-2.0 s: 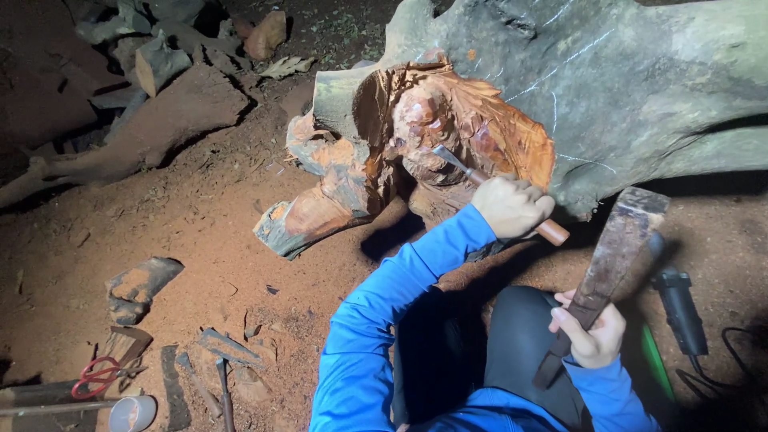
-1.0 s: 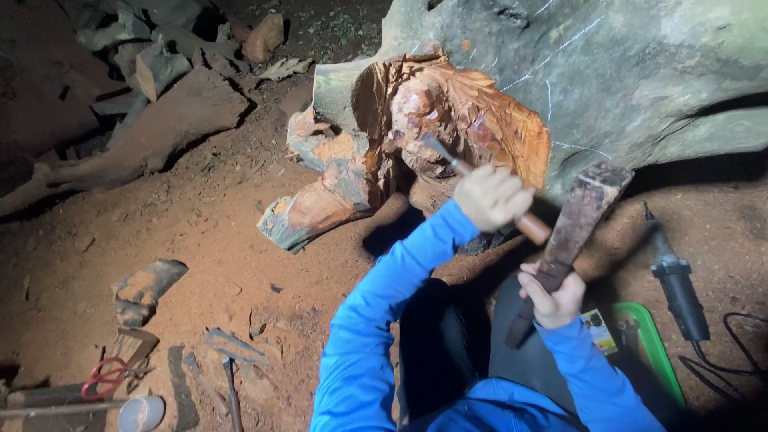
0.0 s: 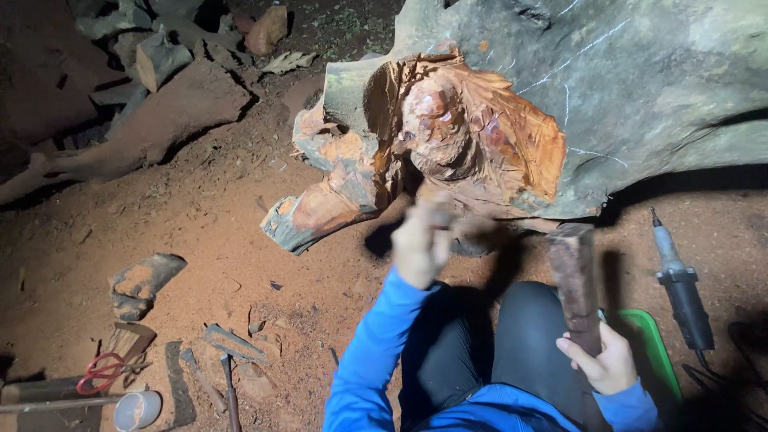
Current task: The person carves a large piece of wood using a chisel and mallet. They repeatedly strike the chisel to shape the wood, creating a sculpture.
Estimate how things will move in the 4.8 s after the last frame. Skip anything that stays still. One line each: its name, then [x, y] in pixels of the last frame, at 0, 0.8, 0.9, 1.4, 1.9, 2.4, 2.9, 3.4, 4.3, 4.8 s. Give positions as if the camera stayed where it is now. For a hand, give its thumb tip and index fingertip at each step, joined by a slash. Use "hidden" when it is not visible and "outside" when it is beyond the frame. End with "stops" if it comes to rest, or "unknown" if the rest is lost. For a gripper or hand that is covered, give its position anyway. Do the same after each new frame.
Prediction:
wooden-handled chisel: [442, 220] [394, 210] [395, 210] [393, 205] [395, 206] [398, 202] [396, 200] [414, 218] [433, 211] [487, 232]
dark wooden club mallet: [581, 312] [539, 319] [537, 318] [488, 331] [407, 355] [406, 320] [412, 321] [434, 335] [457, 322] [510, 325]
left hand: [447, 221]/[447, 201] [402, 207]/[396, 197] [404, 206]/[399, 195] [400, 199]/[399, 191] [402, 194]/[405, 189] [406, 192]/[406, 185] [406, 183]/[409, 175] [425, 208]/[426, 200] [444, 193]/[446, 186] [509, 264]/[514, 258]
right hand: [561, 343]/[569, 339] [533, 351]/[545, 346] [532, 350]/[543, 339] [501, 359]/[512, 320] [441, 341]/[435, 318] [428, 336]/[431, 309] [430, 332]/[436, 301] [447, 361]/[459, 332] [473, 327]/[476, 302] [510, 365]/[523, 316]

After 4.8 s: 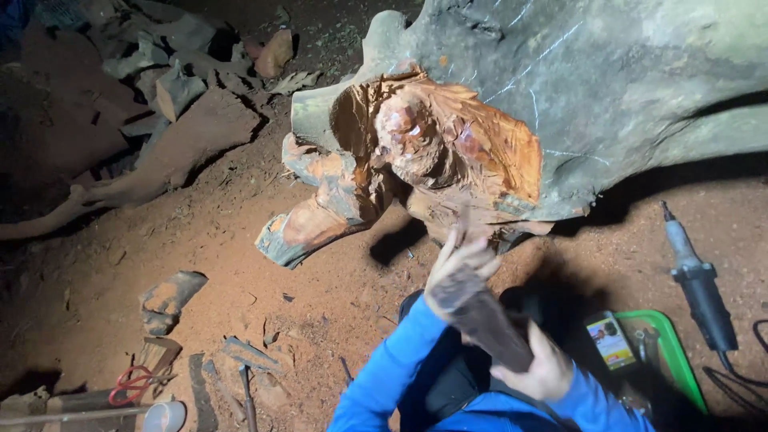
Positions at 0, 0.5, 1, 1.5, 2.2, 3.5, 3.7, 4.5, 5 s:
wooden-handled chisel: [461, 240] [421, 311] [428, 305] [412, 312] [400, 289] [397, 214] [391, 213] [377, 215] [364, 217]
dark wooden club mallet: [494, 330] [509, 307] [511, 297] [499, 297] [530, 285] [507, 287] [501, 282] [468, 296] [452, 302]
left hand: [484, 270]/[488, 264] [439, 310]/[432, 297] [448, 302]/[443, 293] [432, 308]/[426, 301] [403, 304]/[409, 284] [417, 213]/[411, 214] [406, 218]/[412, 216] [392, 222]/[396, 216] [378, 224]/[384, 217]
right hand: [494, 370]/[507, 321] [527, 333]/[502, 330] [531, 321]/[502, 319] [516, 322]/[486, 319] [517, 320]/[516, 288] [527, 295]/[523, 279] [519, 290]/[507, 268] [489, 299]/[488, 290] [475, 309]/[472, 294]

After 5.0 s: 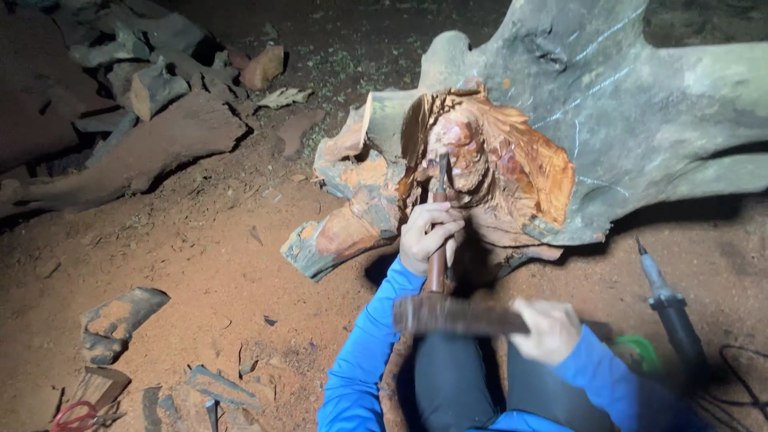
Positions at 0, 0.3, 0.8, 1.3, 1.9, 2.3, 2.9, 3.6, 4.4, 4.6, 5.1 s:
wooden-handled chisel: [439, 223] [433, 220] [437, 221] [452, 214] [473, 253] [532, 222] [517, 217] [533, 203] [472, 283] [451, 309] [473, 303]
dark wooden club mallet: [494, 319] [484, 334] [482, 332] [529, 302] [627, 326] [644, 388] [592, 366] [578, 285] [584, 314] [550, 299] [533, 304]
left hand: [458, 231]/[459, 224] [451, 228]/[452, 220] [453, 227]/[452, 217] [474, 225]/[466, 221] [509, 262]/[501, 260] [567, 235]/[555, 242] [553, 241]/[539, 238] [570, 224]/[556, 222] [494, 283]/[482, 282] [467, 312]/[458, 301] [491, 294]/[476, 300]
right hand: [520, 326]/[517, 311] [509, 327]/[510, 313] [503, 325]/[505, 314] [540, 304]/[532, 282] [598, 329]/[588, 323] [567, 370]/[575, 365] [538, 357]/[550, 356] [517, 295]/[518, 303] [514, 327]/[515, 324] [505, 337]/[505, 330] [515, 329]/[517, 334]

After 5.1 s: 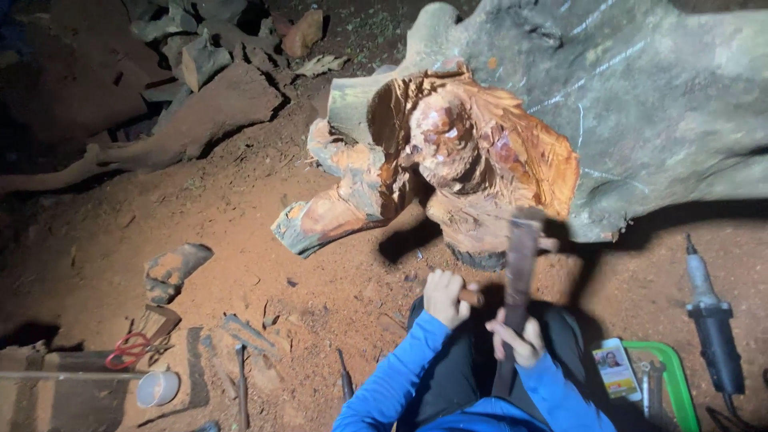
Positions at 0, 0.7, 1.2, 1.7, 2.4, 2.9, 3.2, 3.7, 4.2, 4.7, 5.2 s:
wooden-handled chisel: [454, 294] [457, 235] [422, 235] [422, 235] [418, 234] [445, 233] [468, 291] [504, 193] [487, 199] [467, 166] [508, 239]
dark wooden club mallet: [516, 302] [583, 357] [506, 339] [510, 321] [503, 338] [499, 344] [538, 404] [683, 364] [684, 341] [640, 200] [636, 306]
left hand: [473, 288]/[458, 292] [502, 275]/[470, 263] [443, 257]/[437, 253] [440, 250]/[439, 251] [429, 249]/[434, 245] [460, 247]/[461, 252] [498, 291]/[500, 288] [565, 193]/[533, 198] [539, 197]/[507, 206] [508, 152]/[489, 162] [537, 247]/[532, 224]
right hand: [492, 326]/[494, 331] [566, 383]/[596, 362] [521, 323]/[526, 325] [517, 322]/[526, 319] [509, 330]/[512, 319] [521, 338]/[519, 331] [534, 368]/[553, 365] [610, 365]/[624, 346] [599, 325]/[632, 321] [589, 256]/[623, 228] [593, 337]/[602, 322]

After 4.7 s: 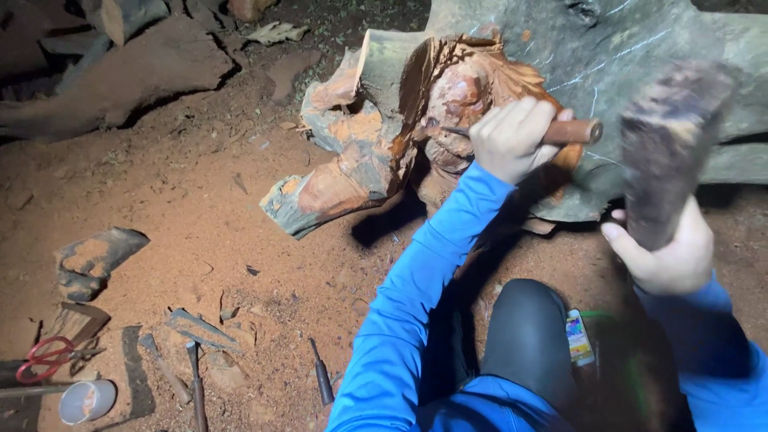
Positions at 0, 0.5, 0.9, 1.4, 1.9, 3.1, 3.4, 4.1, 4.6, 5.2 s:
wooden-handled chisel: [518, 132] [520, 214] [552, 224] [532, 202] [541, 203] [562, 189] [515, 259] [454, 275] [432, 274] [462, 212]
dark wooden club mallet: [662, 174] [633, 275] [615, 296] [602, 312] [561, 293] [644, 270] [609, 296] [536, 317] [539, 320] [542, 331]
left hand: [573, 116]/[540, 129] [549, 222]/[545, 199] [586, 235]/[585, 243] [586, 230]/[558, 229] [598, 224]/[564, 223] [603, 210]/[593, 216] [550, 254]/[534, 253] [465, 286]/[469, 271] [458, 276]/[451, 271] [477, 211]/[484, 162]
right hand: [610, 227]/[642, 201] [595, 306]/[600, 292] [586, 329]/[590, 320] [575, 330]/[599, 317] [538, 278]/[554, 280] [587, 297]/[594, 295] [574, 320]/[568, 306] [522, 322]/[519, 321] stops

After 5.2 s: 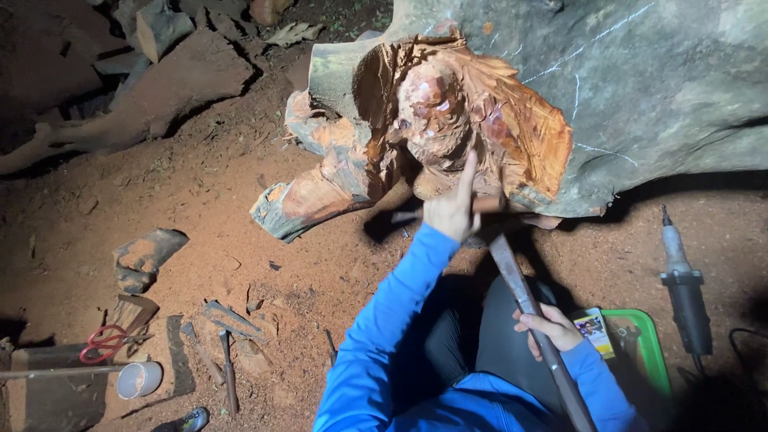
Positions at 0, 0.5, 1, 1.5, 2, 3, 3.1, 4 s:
wooden-handled chisel: [449, 210] [463, 235] [433, 258] [435, 259] [436, 255] [430, 205] [430, 200] [422, 197]
dark wooden club mallet: [540, 330] [539, 330] [531, 318] [534, 319] [533, 318] [554, 304] [554, 304] [518, 294]
left hand: [467, 208]/[467, 158] [486, 239]/[482, 227] [455, 261]/[449, 252] [456, 260]/[453, 249] [453, 258]/[450, 249] [458, 244]/[453, 229] [459, 234]/[452, 225] [446, 235]/[445, 217]
right hand: [522, 316]/[515, 316] [523, 316]/[515, 316] [520, 314]/[514, 315] [522, 316]/[515, 316] [522, 316]/[515, 317] [545, 343]/[557, 330] [547, 344]/[560, 333] [521, 285]/[524, 278]

